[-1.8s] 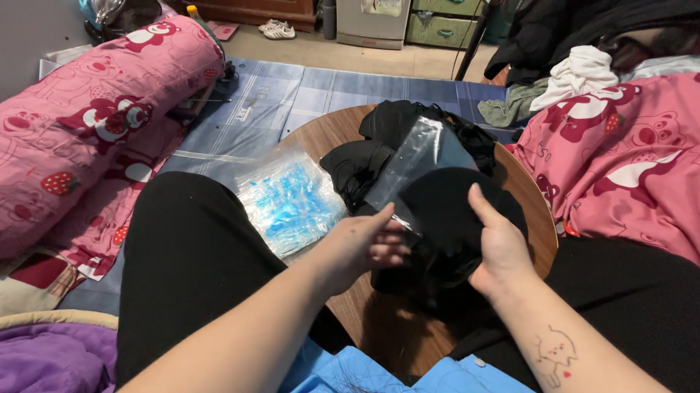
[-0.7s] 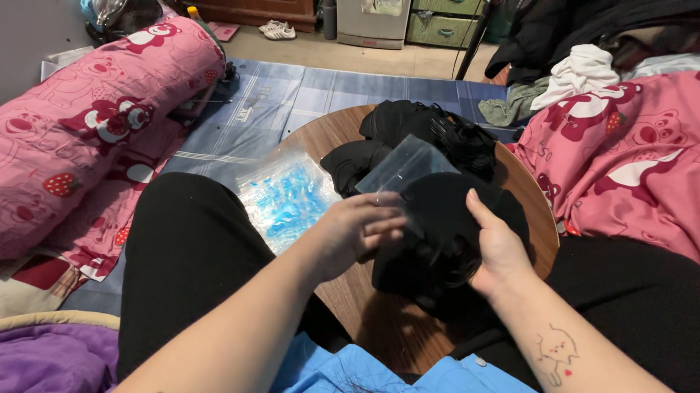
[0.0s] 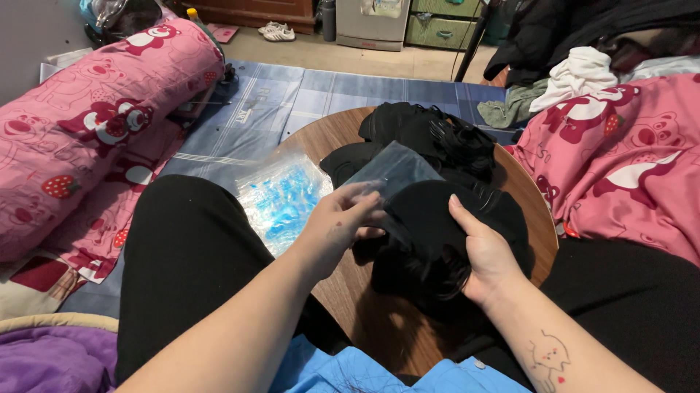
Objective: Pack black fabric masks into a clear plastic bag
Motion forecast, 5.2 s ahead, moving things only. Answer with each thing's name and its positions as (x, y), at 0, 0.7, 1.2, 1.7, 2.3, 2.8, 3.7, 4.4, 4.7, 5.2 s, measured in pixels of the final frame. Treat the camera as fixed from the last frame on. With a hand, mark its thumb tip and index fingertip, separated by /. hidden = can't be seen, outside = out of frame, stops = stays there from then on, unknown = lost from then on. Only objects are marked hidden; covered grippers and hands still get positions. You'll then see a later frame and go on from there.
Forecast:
clear plastic bag: (394, 186) (399, 192) (392, 193) (380, 190) (388, 199) (401, 178) (389, 161) (393, 188) stops
stack of black fabric masks: (427, 229) (429, 229) (427, 228) (426, 225) (431, 223) (430, 221) (389, 242) (398, 244) (393, 248) (418, 261)
left hand: (380, 192)/(375, 185) (370, 190)/(376, 183) (330, 174)/(351, 183) (310, 185)/(337, 182) (365, 198)/(360, 203) (344, 180)/(361, 193) (375, 178)/(381, 179) (394, 199)/(403, 209) (395, 203)/(406, 202) (408, 215)/(423, 203)
right hand: (449, 200)/(428, 209) (450, 199)/(430, 206) (448, 196)/(432, 208) (445, 193)/(433, 206) (459, 190)/(445, 198) (449, 192)/(436, 201) (386, 240)/(387, 223) (396, 247)/(391, 213) (395, 245)/(390, 219) (407, 221)/(403, 223)

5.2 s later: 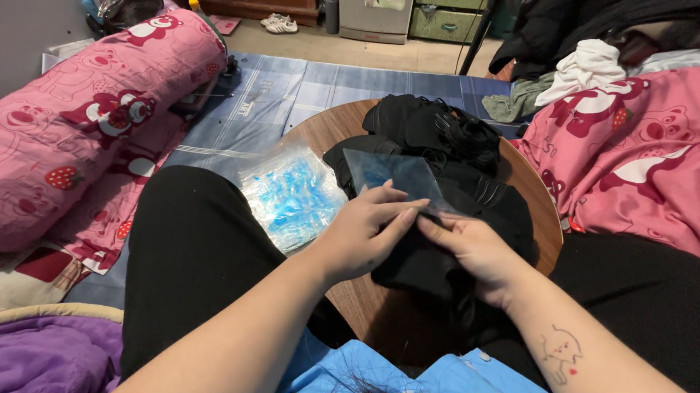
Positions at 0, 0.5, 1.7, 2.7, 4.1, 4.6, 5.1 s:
clear plastic bag: (396, 181) (404, 182) (406, 186) (421, 188) (435, 240) (419, 216) (412, 182)
stack of black fabric masks: (421, 257) (428, 249) (428, 248) (435, 258) (422, 247) (415, 218) (412, 184)
left hand: (413, 210)/(428, 199) (411, 211)/(427, 196) (422, 204)/(432, 194) (459, 225)/(471, 218) (391, 199)/(390, 207) (387, 192)/(383, 200) (383, 188)/(387, 188)
right hand: (411, 216)/(406, 219) (435, 200)/(435, 204) (414, 200)/(412, 203) (434, 212)/(430, 218) (422, 230)/(421, 223) (474, 191)/(464, 223) (410, 224)/(408, 205)

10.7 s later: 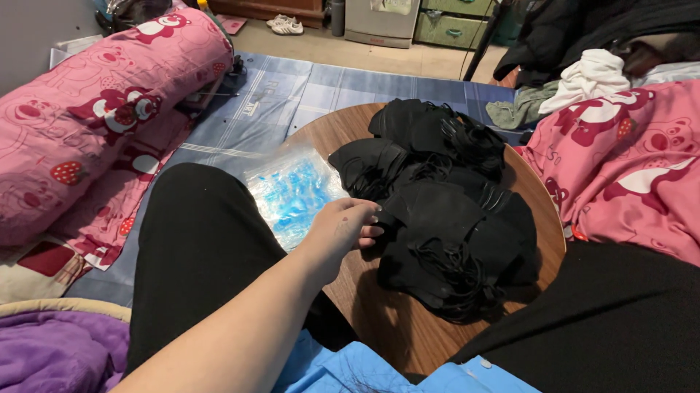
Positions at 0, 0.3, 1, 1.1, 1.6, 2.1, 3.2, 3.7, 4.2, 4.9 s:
black fabric mask: (440, 214) (440, 214) (433, 210) (434, 210) (442, 214) (450, 220) (450, 220) (451, 220) (457, 216) (409, 238)
left hand: (376, 215)/(378, 211) (370, 218)/(377, 209) (371, 222)/(374, 213) (371, 222)/(374, 214) (371, 223)/(375, 216) (374, 224)/(377, 218) (381, 221)/(380, 221) (379, 217)/(378, 217) (380, 217)/(378, 217) (428, 212)/(421, 228)

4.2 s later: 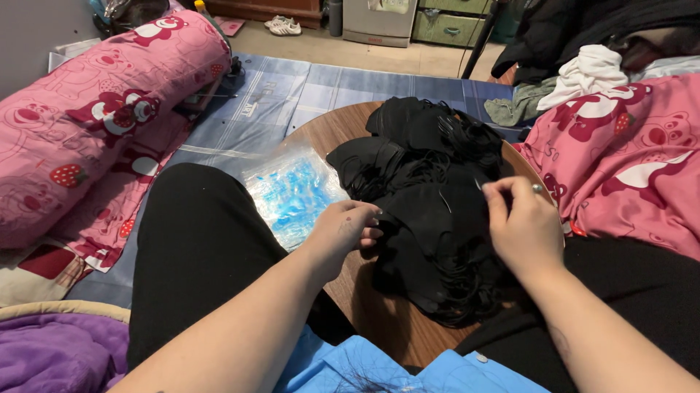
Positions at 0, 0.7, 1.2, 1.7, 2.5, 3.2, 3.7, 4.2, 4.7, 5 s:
black fabric mask: (457, 214) (409, 237) (398, 215) (384, 208) (372, 197) (384, 210) (399, 226) (401, 227) (403, 228) (405, 236)
black fabric mask: hidden hidden hidden (445, 219) (449, 214) (434, 201) (408, 220) (408, 225) (408, 228) (407, 236)
left hand: (379, 216)/(378, 216) (428, 210)/(421, 226) (376, 180)/(383, 199) (379, 181)/(389, 194) (365, 174)/(381, 186) (380, 184)/(375, 197) (365, 160)/(416, 204) (414, 198)/(419, 215) (411, 201)/(414, 218) (415, 212)/(408, 233)
right hand: (493, 191)/(500, 191) (430, 199)/(427, 203) (462, 192)/(464, 197) (454, 217)/(485, 194) (464, 221)/(467, 209) (462, 190)/(463, 177) (435, 208)/(443, 192) (428, 209)/(437, 194) (430, 208)/(439, 195) (413, 229)/(425, 215)

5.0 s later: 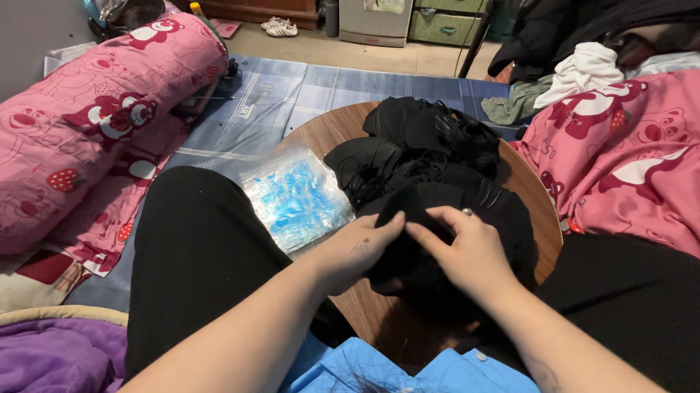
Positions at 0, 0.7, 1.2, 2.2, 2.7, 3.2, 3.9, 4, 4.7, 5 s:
black fabric mask: (402, 235) (313, 183) (333, 191) (380, 213) (394, 225) (396, 226) (394, 233) (396, 237) (331, 187) (334, 188)
black fabric mask: (405, 235) (315, 183) (335, 191) (382, 213) (395, 225) (398, 226) (394, 233) (396, 237) (331, 187) (334, 188)
black fabric mask: hidden (426, 215) (426, 215) (417, 206) (400, 220) (401, 221) (396, 230) (398, 235) (333, 187) (336, 188)
left hand: (411, 211)/(406, 232) (294, 167)/(307, 184) (313, 173)/(327, 190) (393, 190)/(401, 211) (416, 196)/(415, 212) (405, 209)/(412, 222) (422, 232)/(412, 246) (418, 218)/(413, 244) (308, 169)/(321, 191) (309, 167)/(321, 188)
right hand: (410, 228)/(422, 213) (409, 236)/(429, 199) (407, 231)/(427, 195) (426, 188)/(433, 173) (405, 204)/(415, 183) (419, 197)/(424, 179) (404, 204)/(393, 184) (409, 204)/(392, 192) (434, 228)/(447, 211) (428, 265)/(447, 224)

